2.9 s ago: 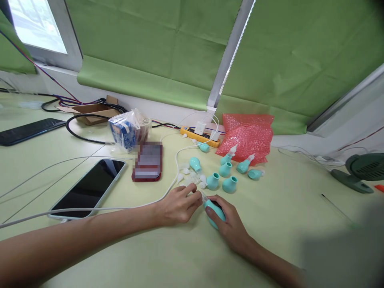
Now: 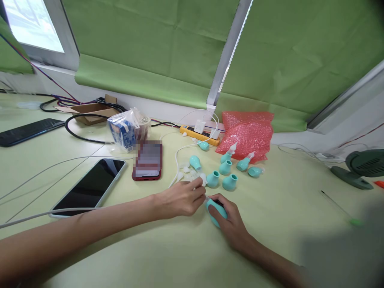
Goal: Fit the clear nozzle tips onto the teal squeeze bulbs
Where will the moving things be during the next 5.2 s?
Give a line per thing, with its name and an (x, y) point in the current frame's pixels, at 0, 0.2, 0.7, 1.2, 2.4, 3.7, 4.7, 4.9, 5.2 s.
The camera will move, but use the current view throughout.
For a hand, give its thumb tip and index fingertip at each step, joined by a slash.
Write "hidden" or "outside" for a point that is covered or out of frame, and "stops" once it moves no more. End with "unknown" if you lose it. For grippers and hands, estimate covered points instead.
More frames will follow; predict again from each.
teal squeeze bulb: (217, 212) (217, 213) (224, 209) (219, 229) (238, 174) stops
teal squeeze bulb: (195, 162) (195, 162) (195, 162) (195, 162) hidden (224, 207) (223, 215) (221, 222) (225, 213)
clear nozzle base: hidden hidden (213, 190) (205, 218) hidden hidden hidden hidden hidden
clear nozzle base: hidden hidden hidden hidden hidden (209, 193) (207, 204) (206, 203) (206, 201)
left hand: (201, 199)/(200, 199) (201, 204)/(199, 202) (197, 190)/(195, 191) (215, 220)/(198, 221) (193, 167)/(205, 168) (197, 178)/(191, 170) (205, 200)/(201, 203) (200, 201)/(197, 206) (202, 201)/(201, 205)
right hand: (209, 205)/(208, 206) (209, 205)/(208, 206) (218, 201)/(215, 195) (205, 229)/(205, 222) (242, 173)/(242, 167) (216, 205)/(211, 194) (215, 213)/(214, 207) (214, 219)/(210, 212) (217, 210)/(216, 208)

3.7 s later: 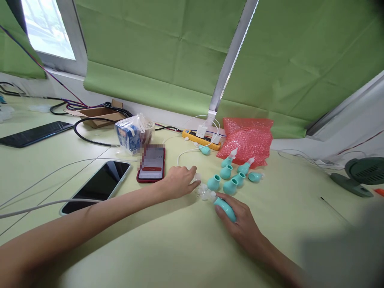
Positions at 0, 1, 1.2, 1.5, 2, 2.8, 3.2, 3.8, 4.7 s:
teal squeeze bulb: (226, 210) (225, 216) (223, 223) (226, 215) (223, 211) (233, 222) (220, 194) (225, 197) (225, 197)
clear nozzle base: (211, 196) (209, 206) (209, 205) (208, 203) (208, 201) (204, 188) hidden hidden hidden
left hand: (200, 181)/(194, 174) (208, 203)/(204, 205) (202, 203)/(200, 208) (205, 203)/(204, 207) (203, 180)/(200, 184) (209, 200)/(191, 206) (187, 190)/(194, 183) (206, 205)/(210, 202) (206, 183)/(206, 178)
right hand: (218, 207)/(213, 197) (217, 215)/(216, 209) (216, 221)/(213, 214) (219, 212)/(218, 210) (214, 212)/(215, 204) (223, 223)/(221, 217) (224, 197)/(224, 191) (213, 154)/(211, 149) unknown

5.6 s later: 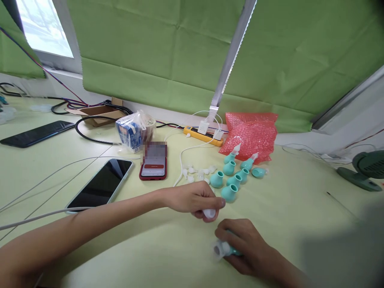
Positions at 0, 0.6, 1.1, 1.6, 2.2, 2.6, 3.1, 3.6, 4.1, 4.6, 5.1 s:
teal squeeze bulb: (232, 246) (229, 217) (230, 218) (224, 230) (228, 225) (229, 223) (233, 222) (231, 219) (237, 248) (235, 192) (206, 155)
clear nozzle base: (220, 250) hidden hidden hidden (211, 217) (211, 214) (214, 210) (213, 207) (217, 243) hidden hidden
clear plastic cap: (209, 212) (214, 201) (218, 202) (222, 202) stops
left hand: (228, 205)/(207, 222) (217, 202)/(220, 195) (211, 204)/(210, 207) (201, 210)/(197, 218) (206, 210)/(205, 212) (209, 213)/(211, 216) (217, 206)/(216, 206) (207, 183)/(209, 183) (233, 217)/(207, 232) (201, 201)/(200, 193) (217, 221)/(227, 212)
right hand: (223, 245)/(218, 240) (219, 216)/(218, 212) (220, 217)/(221, 211) (216, 229)/(213, 221) (219, 225)/(217, 217) (220, 223)/(218, 215) (223, 222)/(223, 214) (221, 220)/(221, 211) (226, 258)/(222, 237) (232, 191)/(231, 182) (209, 153)/(210, 150)

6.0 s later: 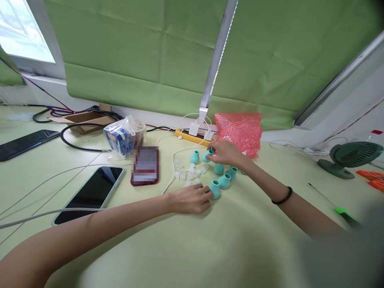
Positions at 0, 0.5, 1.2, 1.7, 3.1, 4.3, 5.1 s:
teal squeeze bulb: (214, 190) (216, 191) (212, 174) (208, 175) stops
teal squeeze bulb: (218, 159) (218, 159) (219, 158) (209, 217) (210, 210) (205, 214) (211, 208)
clear nozzle base: hidden hidden hidden (198, 209) hidden hidden (198, 199)
left hand: (206, 201)/(202, 206) (217, 192)/(213, 183) (211, 179)/(213, 168) (202, 215)/(191, 218) (197, 205)/(203, 199) (192, 209)/(189, 212) (184, 188)/(186, 193)
right hand: (210, 156)/(210, 153) (221, 169)/(221, 163) (224, 149)/(226, 152) (203, 212)/(198, 206) (200, 209)/(198, 202) (199, 212)/(197, 207) (201, 207)/(203, 200)

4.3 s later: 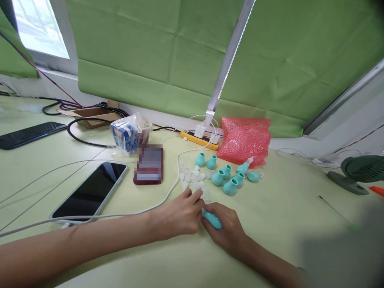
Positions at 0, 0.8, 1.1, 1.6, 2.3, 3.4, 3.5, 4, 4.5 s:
teal squeeze bulb: (212, 219) (219, 214) (221, 232) (232, 261) (215, 194) (217, 187) stops
teal squeeze bulb: (253, 177) (253, 177) (253, 177) (253, 177) (253, 177) (273, 169) (274, 168) (224, 234) (224, 241)
clear nozzle base: hidden (204, 203) (205, 225) (204, 267) (198, 206) hidden hidden hidden hidden
clear nozzle tip: hidden hidden hidden hidden hidden hidden (284, 148) (212, 212) (212, 219)
left hand: (198, 213)/(194, 216) (190, 190)/(192, 195) (215, 232)/(202, 215) (222, 251)/(191, 265) (188, 199)/(195, 196) (188, 202)/(186, 204) (195, 189)/(193, 190) (209, 204)/(190, 213) (203, 189)/(201, 196)
right hand: (206, 217)/(203, 212) (208, 211)/(210, 204) (209, 233)/(212, 223) (220, 258)/(219, 248) (220, 191)/(220, 191) (268, 168)/(270, 164) (264, 173)/(273, 164) (220, 240)/(213, 238) (217, 250)/(210, 248)

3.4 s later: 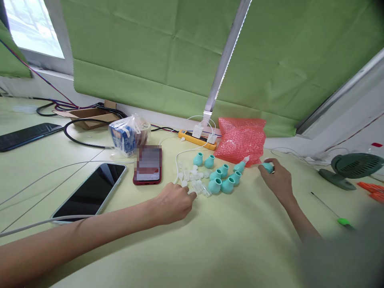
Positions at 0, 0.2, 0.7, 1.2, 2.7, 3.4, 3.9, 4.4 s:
teal squeeze bulb: (268, 167) (268, 167) (222, 230) (222, 236) (216, 226) (214, 231) (217, 227) (215, 227)
clear nozzle tip: hidden (277, 148) (210, 209) (210, 216) (200, 213) (200, 213) (200, 213) hidden
left hand: (187, 201)/(186, 203) (193, 188)/(192, 189) (208, 201)/(189, 211) (202, 187)/(200, 195) (202, 209)/(205, 206) (196, 213)/(193, 219) (199, 208)/(202, 206) (199, 210)/(195, 215)
right hand: (262, 166)/(265, 162) (259, 172)/(267, 163) (218, 236)/(212, 234) (216, 244)/(209, 243) (216, 234)/(205, 233) (218, 241)/(208, 242) (219, 237)/(208, 234) (218, 237)/(208, 236)

